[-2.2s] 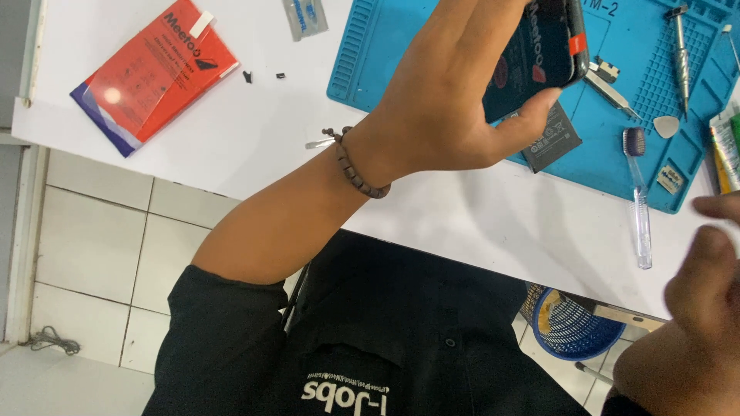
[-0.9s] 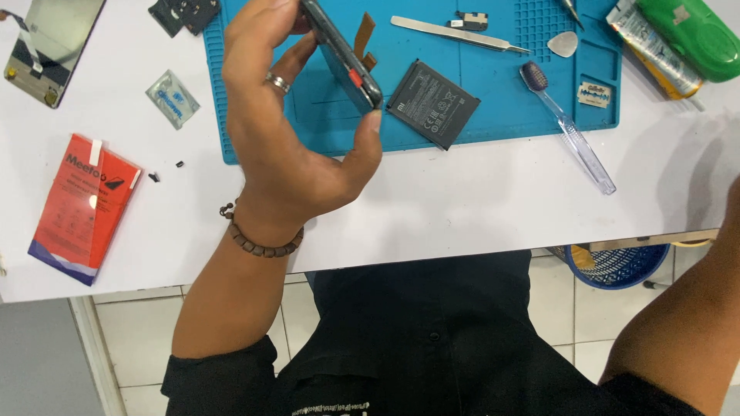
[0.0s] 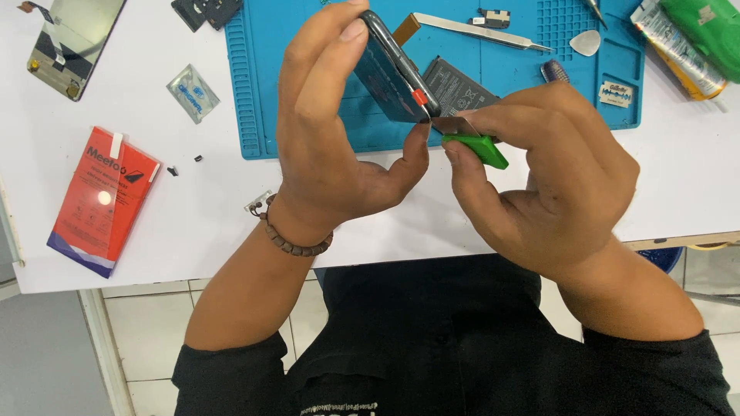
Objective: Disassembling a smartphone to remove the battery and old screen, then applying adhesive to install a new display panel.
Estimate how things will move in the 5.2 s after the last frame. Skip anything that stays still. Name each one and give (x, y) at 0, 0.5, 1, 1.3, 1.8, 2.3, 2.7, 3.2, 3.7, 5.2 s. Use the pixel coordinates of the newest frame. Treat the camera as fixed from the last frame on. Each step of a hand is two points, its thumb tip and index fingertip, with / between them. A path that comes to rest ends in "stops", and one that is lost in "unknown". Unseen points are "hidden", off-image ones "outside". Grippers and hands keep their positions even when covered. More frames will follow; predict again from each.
black smartphone frame with orange flex cable: (400, 64) (403, 66) (405, 65) (410, 65) (415, 63) (421, 64) (423, 57) (399, 62) (441, 114) (453, 60)
Meetoo display panel with pull tab: (385, 81) (387, 84) (390, 88) (395, 90) (400, 90) (406, 99) (405, 93) (383, 76) (418, 150) (404, 100)
green pry tool with metal blade: (472, 142) (473, 146) (460, 126) (461, 115) (460, 95) (460, 89) (456, 73) (706, 101) outside outside
left hand: (423, 116)/(358, 43) (424, 114)/(364, 46) (429, 117)/(372, 49) (431, 118)/(382, 54) (435, 123)/(393, 58) (439, 123)/(402, 62) (453, 121)/(402, 48) (407, 105)/(318, 8) (421, 142)/(341, 14) (392, 125)/outside
right hand: (455, 138)/(474, 124) (455, 137)/(472, 120) (444, 114)/(454, 104) (449, 109)/(451, 103) (451, 102)/(456, 76) (449, 91)/(455, 62) (443, 76)/(450, 45) (704, 107)/(709, 83) outside (450, 168)/outside

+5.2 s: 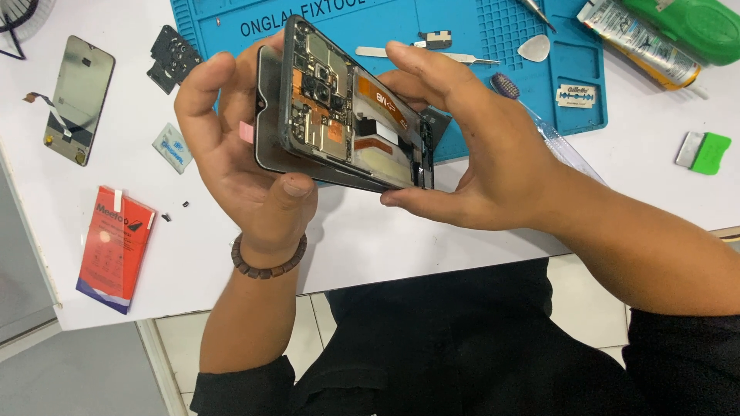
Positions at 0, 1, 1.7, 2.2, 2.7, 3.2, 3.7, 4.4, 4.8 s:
black smartphone frame with orange flex cable: (353, 113) (354, 123) (345, 128) (303, 115) (321, 122) (333, 91) (377, 81) (322, 103) (325, 101)
Meetoo display panel with pull tab: (306, 159) (318, 169) (323, 166) (298, 159) (316, 170) (317, 143) (343, 133) (346, 156) (348, 169)
left hand: (297, 184)/(224, 66) (331, 178)/(246, 67) (318, 171)/(235, 56) (256, 153)/(181, 46) (285, 165)/(199, 61) (285, 160)/(201, 58) (314, 156)/(252, 54) (300, 159)/(222, 67) (306, 157)/(231, 68)
right hand: (387, 203)/(401, 49) (384, 209)/(372, 126) (411, 132)/(414, 127) (464, 118)/(468, 125) (381, 220)/(391, 51) (389, 193)/(423, 42) (412, 184)/(443, 42) (401, 207)/(421, 97) (411, 198)/(413, 102)

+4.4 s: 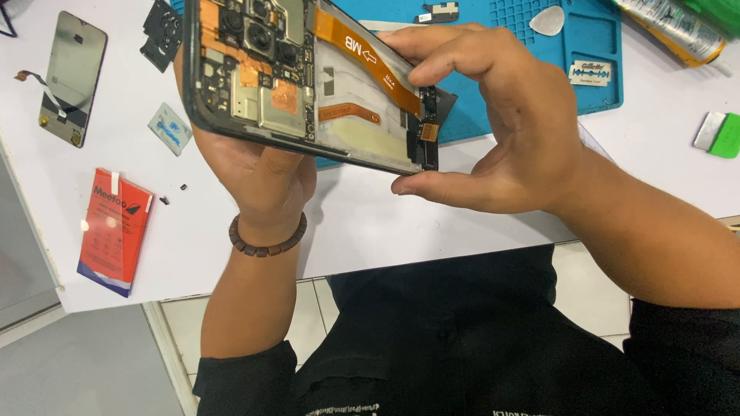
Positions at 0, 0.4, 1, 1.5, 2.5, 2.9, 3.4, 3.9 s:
black smartphone frame with orange flex cable: (314, 79) (313, 77) (311, 75) (315, 64) (348, 55) (377, 42) (417, 35) (424, 28)
Meetoo display panel with pull tab: (342, 136) (344, 151) (335, 146) (308, 120) (303, 111) (294, 89) (296, 85) (298, 84)
left hand: (294, 140)/(209, 40) (299, 137)/(218, 41) (283, 127)/(217, 31) (250, 112)/(205, 11) (241, 108)/(199, 9) (226, 107)/(188, 19) (228, 97)/(201, 23) (223, 91)/(210, 19)
right hand: (400, 191)/(420, 71) (409, 181)/(412, 77) (419, 179)/(448, 79) (421, 171)/(459, 69) (436, 179)/(497, 58) (431, 159)/(482, 49) (440, 143)/(498, 41) (442, 140)/(498, 38)

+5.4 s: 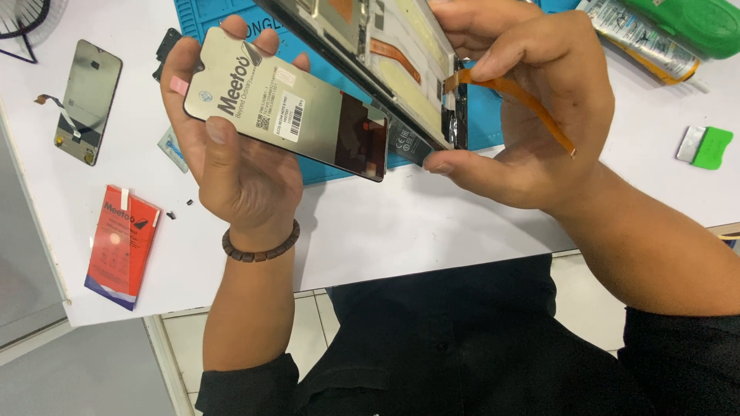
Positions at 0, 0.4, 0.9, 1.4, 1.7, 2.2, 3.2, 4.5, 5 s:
black smartphone frame with orange flex cable: (387, 58) (452, 57) (468, 57) (416, 128) (393, 132) (343, 152) stops
Meetoo display panel with pull tab: (287, 106) (280, 104) (266, 170) (234, 272) (259, 252) (372, 262) (504, 258) (423, 159) (421, 163)
left hand: (223, 126)/(196, 51) (215, 124)/(188, 50) (212, 228)/(159, 94) (217, 367)/(135, 233) (201, 307)/(185, 195) (312, 350)/(303, 230) (379, 240)/(392, 236) (397, 245)/(383, 205) (393, 270)/(380, 212)
right hand: (442, 159)/(492, 67) (469, 138)/(549, 7) (466, 87)/(522, 18) (429, 172)/(447, 108) (417, 185)/(437, 122) (409, 256)/(408, 247) (511, 259)/(469, 209) (442, 212)/(447, 200) (453, 201)/(472, 178)

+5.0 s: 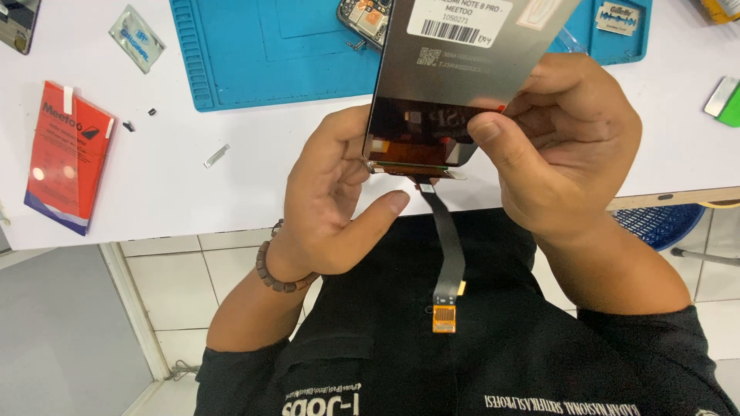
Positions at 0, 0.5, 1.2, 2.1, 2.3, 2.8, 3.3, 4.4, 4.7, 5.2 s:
black smartphone frame with orange flex cable: (364, 20) (364, 20) (364, 20) (364, 20) (364, 20) (398, 27) (408, 39) (337, 118) (345, 143) (372, 153)
Meetoo display panel with pull tab: (451, 64) (435, 76) (425, 72) (36, 163) (33, 169) (45, 158) (57, 167) stops
left hand: (402, 193)/(395, 119) (406, 174)/(389, 117) (395, 169)/(381, 110) (29, 209)/outside (20, 225)/(28, 217) (43, 212)/(27, 204) (78, 210)/(37, 198) (330, 184)/(283, 90) (286, 193)/(267, 89) (326, 200)/(333, 56)
right hand: (483, 115)/(509, 90) (465, 120)/(484, 95) (452, 117)/(473, 96) (488, 82)/(507, 40) (511, 62)/(530, 20) (435, 103)/outside (449, 144)/(521, 31) (408, 202)/(451, 125) (454, 216)/(421, 139) (511, 151)/(413, 163)

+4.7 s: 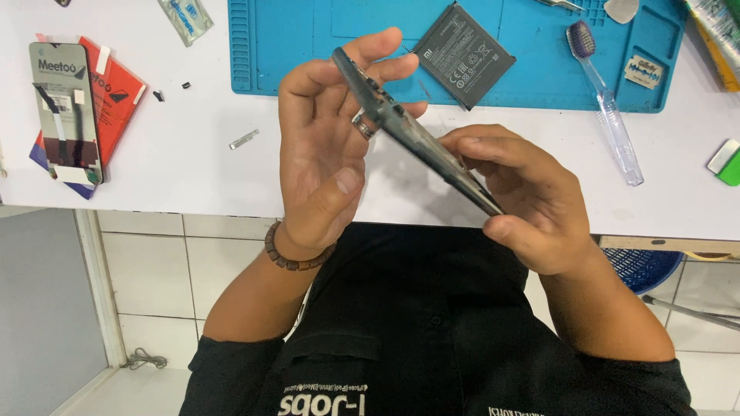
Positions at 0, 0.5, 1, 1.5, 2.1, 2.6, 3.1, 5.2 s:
black smartphone frame with orange flex cable: (419, 136) (436, 151) (445, 163) (460, 162) (488, 160) stops
yellow and silver glue tube: (717, 40) (717, 40) (717, 40) (717, 40) hidden hidden outside outside
left hand: (352, 176)/(345, 76) (373, 191)/(395, 58) (404, 216)/(402, 65) (434, 206)/(414, 102) (435, 188)/(433, 118) (424, 182)/(428, 133) (499, 205)/(506, 160) (499, 215)/(513, 183)
right hand: (489, 224)/(465, 148) (546, 172)/(445, 172) (558, 161)/(482, 165) (473, 212)/(498, 134) (495, 205)/(528, 133) unknown

